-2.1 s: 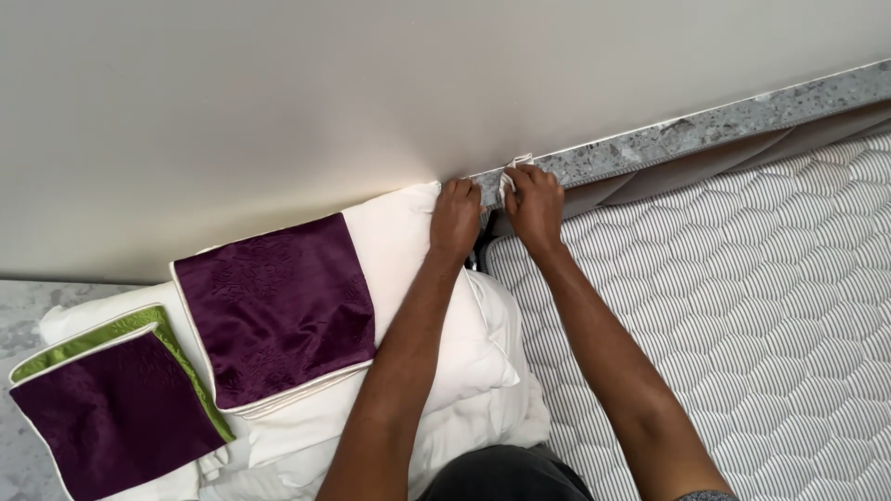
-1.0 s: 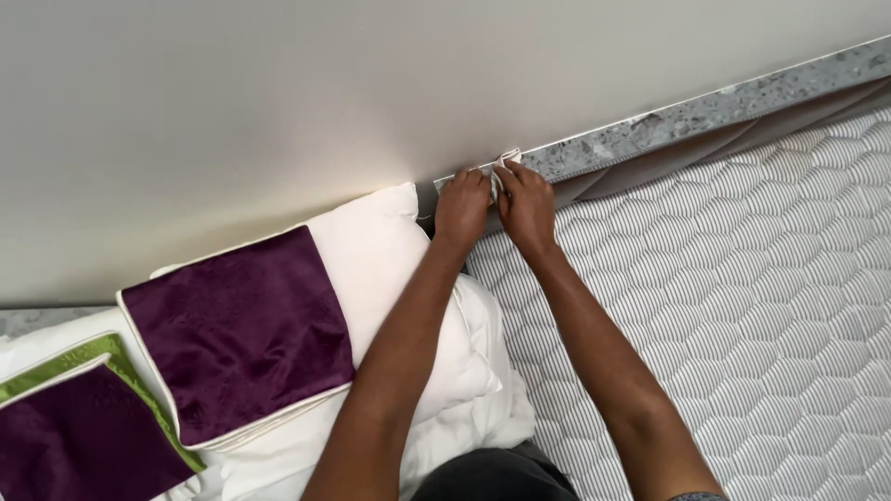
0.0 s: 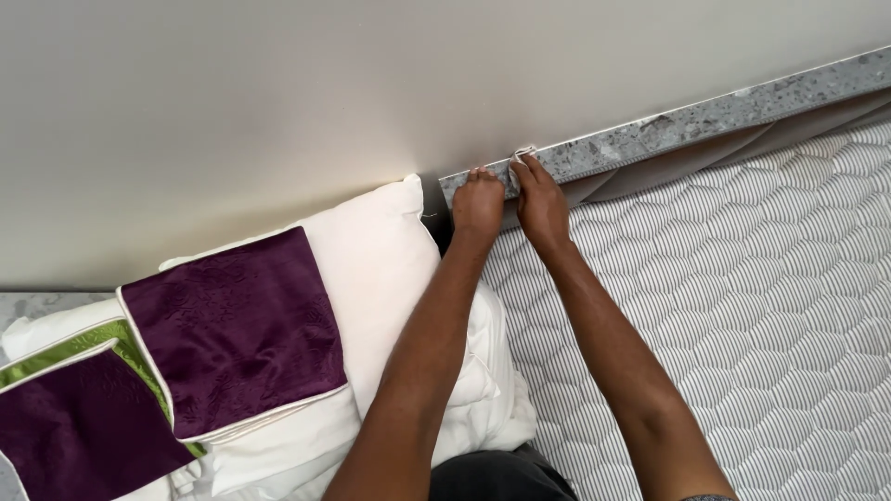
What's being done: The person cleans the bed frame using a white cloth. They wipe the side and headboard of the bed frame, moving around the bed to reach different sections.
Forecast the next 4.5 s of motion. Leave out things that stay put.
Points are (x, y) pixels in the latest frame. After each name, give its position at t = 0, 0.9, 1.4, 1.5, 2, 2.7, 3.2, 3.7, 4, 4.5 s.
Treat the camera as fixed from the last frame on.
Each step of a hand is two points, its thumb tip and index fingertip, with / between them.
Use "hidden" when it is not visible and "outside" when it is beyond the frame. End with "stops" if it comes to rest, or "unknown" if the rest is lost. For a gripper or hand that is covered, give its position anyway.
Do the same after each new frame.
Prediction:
small white cloth: (521, 161) (540, 157) (546, 155) (545, 154) (556, 152) (563, 149) (572, 146) (584, 149) (592, 142) (593, 144)
left hand: (489, 188)/(487, 179) (495, 202)/(490, 185) (495, 195)/(493, 189) (496, 195)/(493, 187) (497, 199)/(495, 192) (497, 196)/(494, 186) (496, 197)/(495, 187) (548, 175)/(552, 161) (542, 187)/(559, 164) (544, 189)/(562, 166)
right hand: (526, 183)/(516, 161) (549, 183)/(534, 160) (554, 183)/(539, 160) (551, 176)/(539, 155) (560, 175)/(548, 153) (562, 169)/(557, 149) (570, 168)/(566, 149) (583, 174)/(575, 154) (588, 174)/(583, 154) (589, 173)/(582, 149)

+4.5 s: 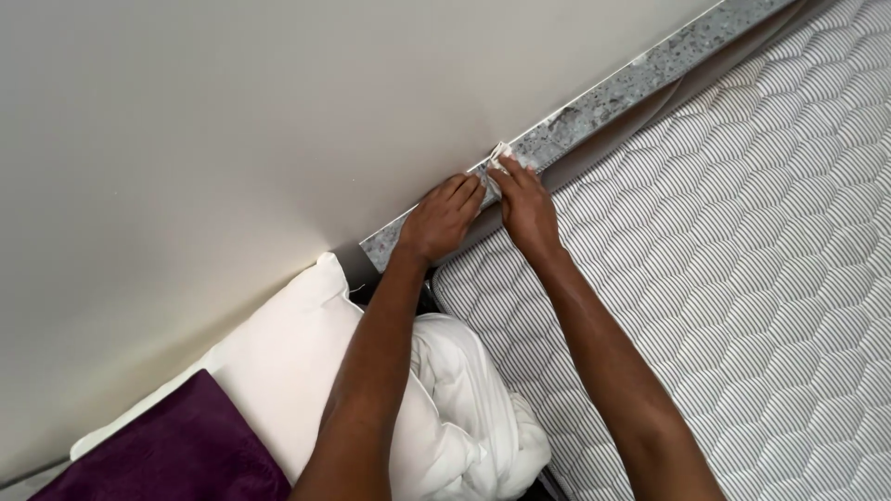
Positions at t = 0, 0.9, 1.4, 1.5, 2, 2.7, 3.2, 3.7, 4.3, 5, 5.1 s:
small white cloth: (501, 157) (522, 140) (528, 133) (525, 136) (534, 131) (550, 127) (558, 118) (570, 110) (575, 103) (585, 95) (585, 103)
right hand: (508, 187)/(493, 166) (527, 167)/(513, 149) (535, 163)/(519, 144) (533, 168)/(517, 149) (537, 160)/(522, 142) (555, 159)/(539, 138) (559, 150)/(545, 128) (570, 135)/(563, 113) (579, 127)/(570, 106) (588, 129)/(578, 107) (593, 128)/(581, 103)

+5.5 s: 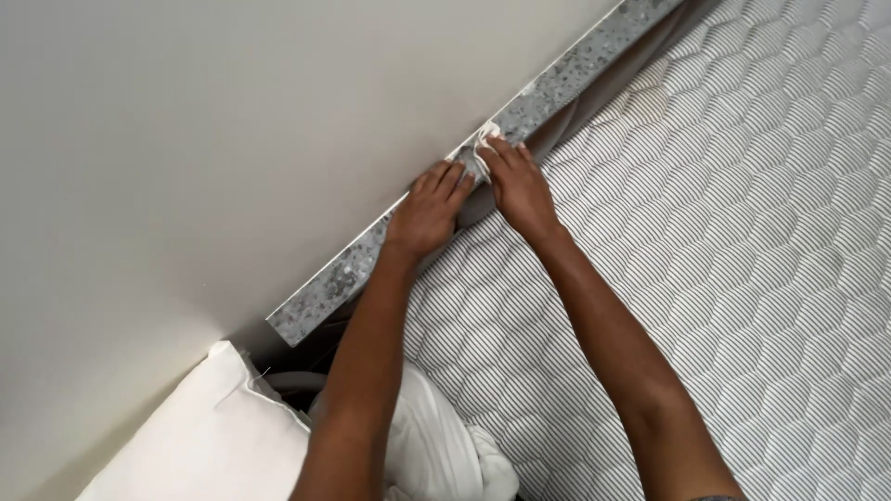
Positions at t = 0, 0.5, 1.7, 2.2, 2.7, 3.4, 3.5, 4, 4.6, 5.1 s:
small white cloth: (486, 142) (499, 138) (516, 120) (524, 112) (533, 102) (541, 86) (540, 88) (555, 81) (552, 83) (549, 87)
right hand: (490, 176)/(480, 154) (497, 171)/(487, 149) (519, 152)/(505, 131) (527, 142)/(513, 122) (535, 133)/(522, 112) (552, 114)/(531, 97) (552, 114)/(528, 101) (562, 114)/(545, 92) (550, 111)/(541, 92) (549, 115)/(539, 98)

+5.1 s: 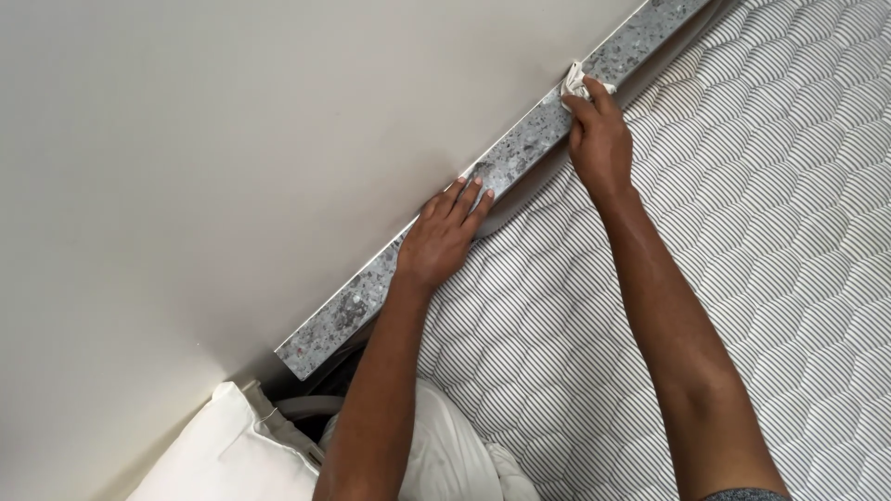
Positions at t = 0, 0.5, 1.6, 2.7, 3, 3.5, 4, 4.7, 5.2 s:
small white cloth: (578, 85) (574, 86) (563, 99) (549, 121) (550, 122) (539, 134) (518, 157) (498, 185) (488, 187)
left hand: (464, 223)/(489, 191) (463, 224)/(489, 191) (512, 190)/(541, 153) (491, 213)/(524, 173) (492, 222)/(510, 196) (413, 294)/(430, 260) (415, 288)/(429, 257) stops
right hand: (578, 116)/(566, 97) (577, 127)/(563, 97) (572, 142)/(559, 114) (559, 150)/(540, 130) (561, 156)/(540, 131) (542, 166)/(525, 143) (528, 185)/(509, 162) (524, 201)/(494, 192) (488, 209)/(490, 194)

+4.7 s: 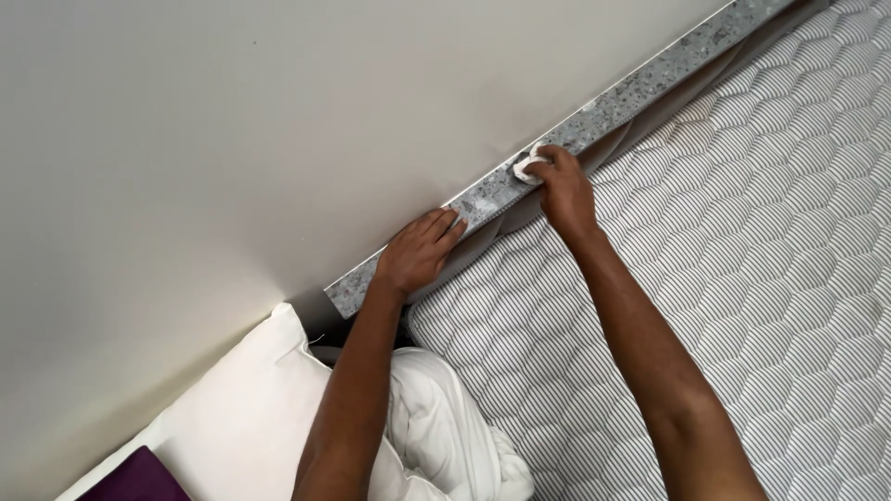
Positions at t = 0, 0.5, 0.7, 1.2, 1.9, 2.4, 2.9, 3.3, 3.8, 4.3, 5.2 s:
small white cloth: (530, 164) (522, 165) (512, 168) (503, 176) (500, 188) (477, 214) (463, 231) (425, 262) (382, 296) (393, 294) (404, 275)
left hand: (448, 246)/(462, 221) (450, 247)/(464, 222) (450, 248)/(464, 221) (447, 247)/(462, 222) (429, 267)/(443, 247) (378, 288)/(378, 276) (367, 286)/(367, 263) (351, 292)/(370, 268) (358, 299)/(373, 273) (364, 310)/(372, 274) (362, 292)/(367, 265)
right hand: (551, 180)/(526, 170) (519, 184)/(522, 172) (513, 182)/(510, 170) (501, 194)/(497, 185) (490, 217)/(493, 202) (479, 235)/(467, 217) (459, 249)/(453, 231) (423, 277)/(423, 252) (381, 302)/(391, 293) (386, 301)/(401, 286) (398, 277)/(414, 264)

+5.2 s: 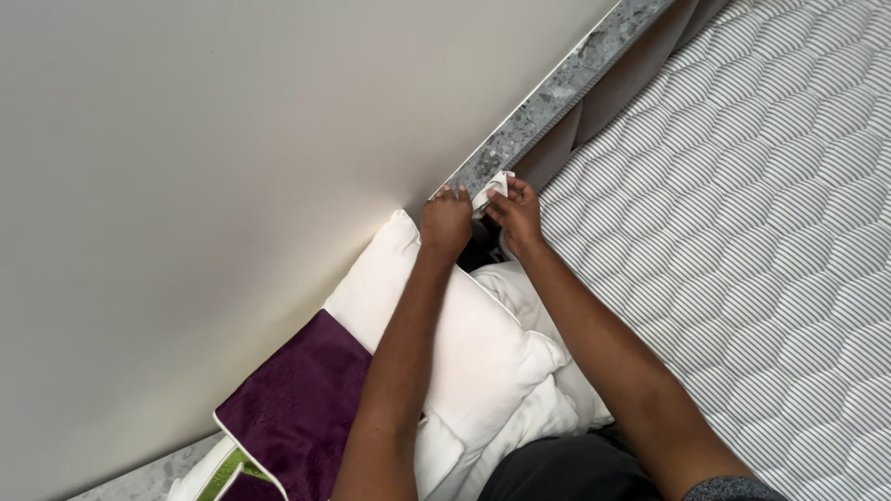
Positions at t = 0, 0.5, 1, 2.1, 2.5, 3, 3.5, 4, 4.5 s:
small white cloth: (494, 189) (493, 191) (499, 188) (496, 197) (500, 195) (503, 195) (512, 188) stops
left hand: (459, 211)/(459, 186) (458, 209)/(459, 187) (458, 208)/(458, 185) (462, 216)/(461, 191) (462, 213)/(457, 196) (474, 207)/(480, 187) (481, 202)/(481, 199) stops
right hand: (489, 191)/(502, 179) (491, 192)/(503, 182) (500, 186)/(512, 175) (498, 194)/(508, 185) (501, 191)/(512, 183) (502, 195)/(510, 186) (515, 184)/(524, 177) stops

